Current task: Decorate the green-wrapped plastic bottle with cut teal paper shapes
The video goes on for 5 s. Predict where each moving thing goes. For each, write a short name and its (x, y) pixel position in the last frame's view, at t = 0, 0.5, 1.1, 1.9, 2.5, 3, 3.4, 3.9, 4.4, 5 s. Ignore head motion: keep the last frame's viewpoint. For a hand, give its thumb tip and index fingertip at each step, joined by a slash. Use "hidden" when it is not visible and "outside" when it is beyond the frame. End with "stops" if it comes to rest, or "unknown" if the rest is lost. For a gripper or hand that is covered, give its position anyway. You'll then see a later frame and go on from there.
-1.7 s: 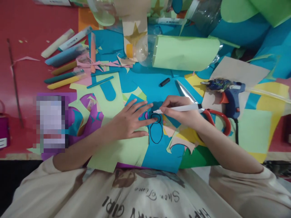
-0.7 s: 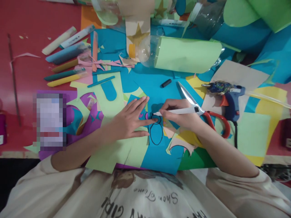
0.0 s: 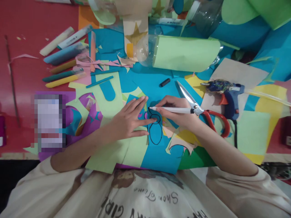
white marker pen: (173, 110) (173, 107) (176, 105) (183, 104) (186, 105) (185, 107) (183, 108) (185, 109) (171, 97) (171, 102)
black marker cap: (165, 82) (165, 82) (165, 82) (165, 82) (165, 82) (165, 82) (165, 82) (165, 82) (165, 82) (162, 99)
teal paper strip with bow outline: (155, 119) (155, 119) (155, 119) (155, 119) (155, 119) (155, 119) (155, 119) (155, 119) (154, 118) (143, 102)
right hand: (154, 109)/(156, 112) (155, 106)/(155, 107) (159, 101)/(161, 103) (167, 99)/(171, 104) (170, 102)/(175, 108) (170, 106)/(175, 111) (168, 109)/(174, 113) (170, 108)/(174, 113) (161, 103)/(157, 85) (165, 101)/(157, 94)

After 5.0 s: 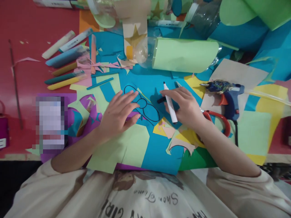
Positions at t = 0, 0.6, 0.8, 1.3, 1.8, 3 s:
white marker pen: (170, 103) (180, 114) (183, 108) (183, 101) (176, 103) (178, 99)
black marker cap: (161, 100) (157, 111) (155, 111) (150, 105) (150, 105) (159, 81)
left hand: (139, 116)/(140, 108) (156, 115)/(153, 109) (152, 115)/(147, 112) (149, 109)/(143, 107) (148, 109)/(147, 106) (137, 103)/(138, 102)
right hand: (165, 102)/(156, 95) (162, 117)/(159, 106) (169, 107)/(161, 100) (175, 95)/(175, 101) (170, 100)/(170, 104) (170, 101)/(165, 96)

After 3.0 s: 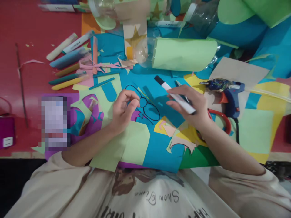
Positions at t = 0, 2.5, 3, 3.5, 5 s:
white marker pen: (177, 97) (157, 93) stops
black marker cap: (159, 80) (153, 77) stops
teal paper strip with bow outline: (143, 102) (127, 105) (122, 105) stops
scissors with red and yellow handles: (208, 113) (217, 117) (185, 127) (171, 129) (170, 127)
left hand: (138, 101)/(138, 100) (147, 106)/(147, 121) (142, 104)/(142, 120) stops
right hand: (170, 99)/(165, 94) (206, 129)/(209, 112) (225, 149)/(178, 143) (191, 146)/(163, 137) (186, 143)/(161, 135)

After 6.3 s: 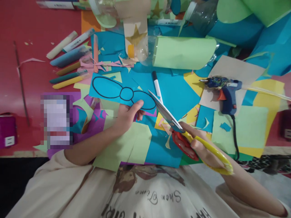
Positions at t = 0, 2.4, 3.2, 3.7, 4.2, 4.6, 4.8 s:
teal paper strip with bow outline: (126, 94) (135, 93) (136, 91) (138, 90) (139, 94) (141, 97) (141, 97)
left hand: (144, 102)/(140, 112) (147, 105)/(140, 118) (145, 104)/(140, 116) (145, 104)/(137, 113) (145, 103)/(141, 115) (151, 106)/(141, 117) (150, 106)/(142, 116)

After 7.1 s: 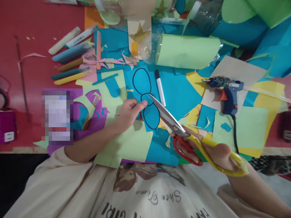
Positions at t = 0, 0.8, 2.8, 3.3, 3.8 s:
left hand: (147, 101)/(133, 113) (152, 106)/(145, 122) (152, 107)/(149, 121) (151, 107)/(141, 122) (151, 107)/(140, 120)
right hand: (222, 148)/(171, 141) (213, 139)/(170, 141) unknown

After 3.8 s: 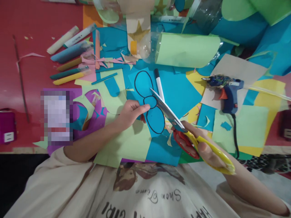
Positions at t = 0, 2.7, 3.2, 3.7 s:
teal paper strip with bow outline: (150, 102) (154, 109) (157, 107) (156, 107)
left hand: (150, 106)/(139, 119) (152, 106)/(142, 120) (161, 110)/(151, 120) (158, 110)/(151, 120)
right hand: (207, 148)/(180, 141) (200, 137)/(172, 140) (198, 136)/(170, 148) unknown

